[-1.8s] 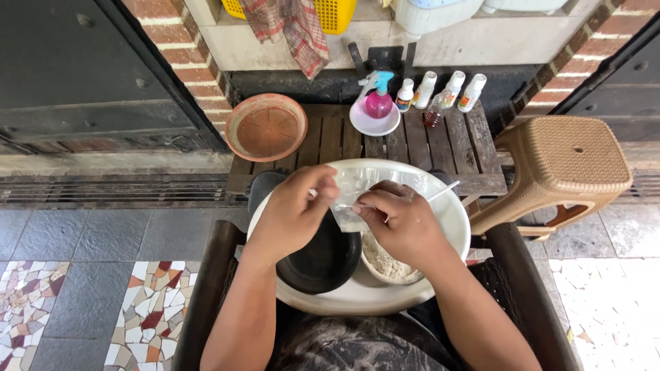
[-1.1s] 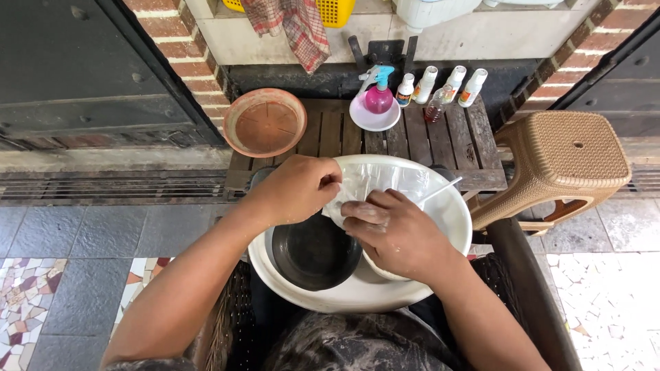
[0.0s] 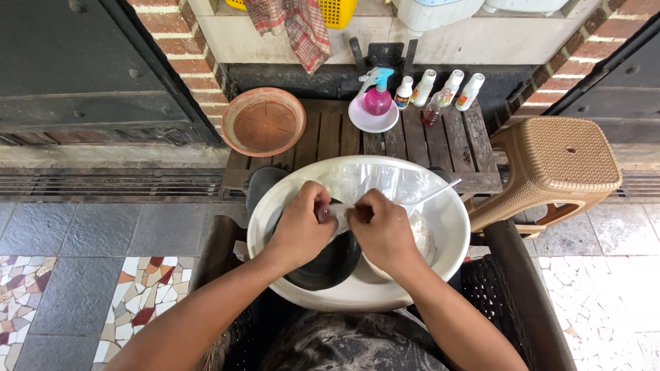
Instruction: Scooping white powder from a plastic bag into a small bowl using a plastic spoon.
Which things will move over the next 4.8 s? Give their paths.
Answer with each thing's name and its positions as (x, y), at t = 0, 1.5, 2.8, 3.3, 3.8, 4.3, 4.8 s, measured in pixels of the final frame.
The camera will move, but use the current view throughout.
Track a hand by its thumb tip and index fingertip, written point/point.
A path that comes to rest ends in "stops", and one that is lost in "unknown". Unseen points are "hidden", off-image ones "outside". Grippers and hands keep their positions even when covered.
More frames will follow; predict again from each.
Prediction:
small clear plastic bag: (341, 216) (335, 222) (332, 221) (334, 225) (333, 227) (337, 220) (336, 220)
left hand: (329, 216)/(325, 206) (324, 229)/(328, 231) (326, 217)/(332, 211) (322, 228)/(335, 213) (324, 232)/(338, 219) (330, 227)/(339, 210) (328, 218)/(337, 208)
right hand: (357, 213)/(358, 209) (346, 227)/(341, 225) (344, 247)/(349, 249) (338, 240)/(343, 245) (338, 248)/(345, 253) (344, 242)/(352, 249) (351, 221)/(337, 223)

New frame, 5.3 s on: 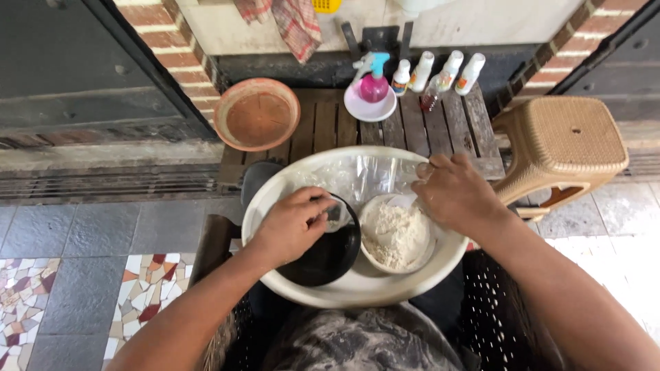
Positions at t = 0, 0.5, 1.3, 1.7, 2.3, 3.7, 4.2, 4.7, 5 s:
white plastic spoon: (415, 196) (417, 195) (407, 197) (410, 199) (406, 197) (413, 196) (406, 204) (370, 203) (350, 213)
left hand: (324, 215)/(334, 202) (321, 215)/(331, 199) (324, 226)/(332, 201) (326, 230)/(334, 206) (336, 228)/(344, 205) (339, 223)/(342, 197) (337, 226)/(344, 198) stops
right hand: (422, 196)/(424, 196) (426, 192)/(435, 201) (417, 196)/(419, 196) (420, 197)/(423, 199) (420, 192)/(422, 199) (429, 190)/(426, 195) (422, 197)/(410, 200) (391, 195)/(392, 205) (366, 209)/(367, 216)

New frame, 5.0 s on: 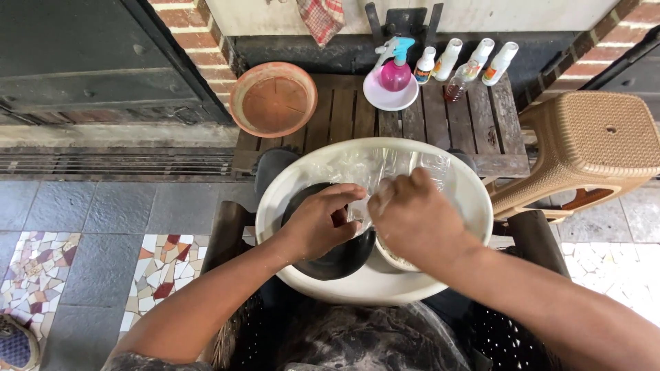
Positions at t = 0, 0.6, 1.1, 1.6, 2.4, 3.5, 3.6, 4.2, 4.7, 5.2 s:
small clear plastic bag: (358, 213) (344, 202) (344, 202) (345, 202) (345, 203) stops
white plastic spoon: (367, 207) (423, 196) (420, 197) (427, 195) (438, 200) (429, 207) (430, 204) (430, 207) (427, 207) (431, 197)
left hand: (356, 222)/(363, 194) (334, 212)/(349, 184) (333, 213)/(350, 186) stops
right hand: (384, 203)/(384, 211) (438, 193)/(432, 199) (439, 194)/(429, 202) (443, 193)/(438, 196) (453, 199)/(451, 201) (449, 206)/(449, 211) (449, 206)/(449, 210) (445, 206)/(450, 211) (448, 203)/(447, 208) (451, 193)/(446, 193)

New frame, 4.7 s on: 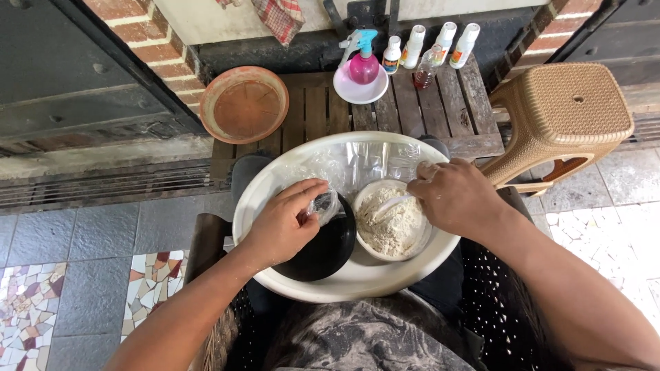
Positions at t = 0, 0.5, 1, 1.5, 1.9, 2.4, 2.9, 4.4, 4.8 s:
white plastic spoon: (403, 198) (405, 188) (402, 193) (402, 193) (406, 188) (405, 189) (408, 189) (413, 187) (416, 187)
left hand: (311, 217)/(327, 188) (311, 217)/(327, 188) (312, 218)/(328, 188) (312, 217)/(328, 188) (313, 219)/(329, 188) (313, 219)/(329, 189) (316, 220)/(328, 191) (322, 223)/(330, 190) (322, 224)/(331, 190)
right hand: (422, 192)/(423, 197) (423, 182)/(420, 183) (413, 186)/(419, 188) (410, 185)/(415, 189) (416, 180)/(423, 185) (417, 183)/(423, 185) (420, 186)/(422, 186) (424, 182)/(425, 182) (425, 182)/(427, 182)

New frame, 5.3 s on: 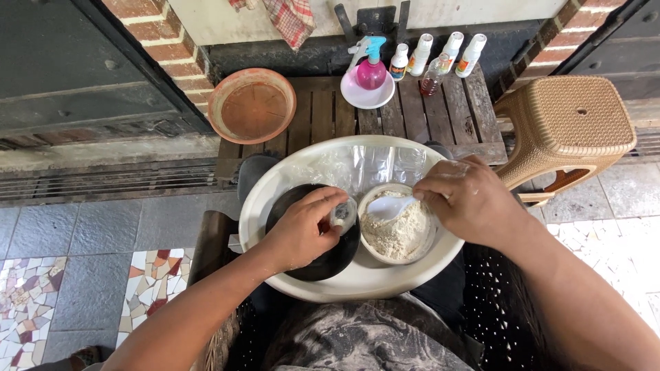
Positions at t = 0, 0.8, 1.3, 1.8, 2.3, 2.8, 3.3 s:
small clear plastic bag: (342, 213) (350, 220) (338, 213) (326, 209) stops
white plastic spoon: (408, 200) (392, 201) (381, 203) (394, 194) (406, 191) (408, 192) (411, 199)
left hand: (335, 227)/(348, 197) (346, 235)/(356, 203) (330, 229)/(343, 196) (315, 223)/(331, 195) (317, 225)/(333, 197) (317, 224)/(333, 195) (315, 218)/(330, 190)
right hand: (422, 190)/(414, 196) (373, 223)/(370, 218) (399, 204)/(400, 198) (399, 194)/(403, 189) (418, 187)/(418, 185) (421, 191)/(421, 189) (421, 194)/(419, 197)

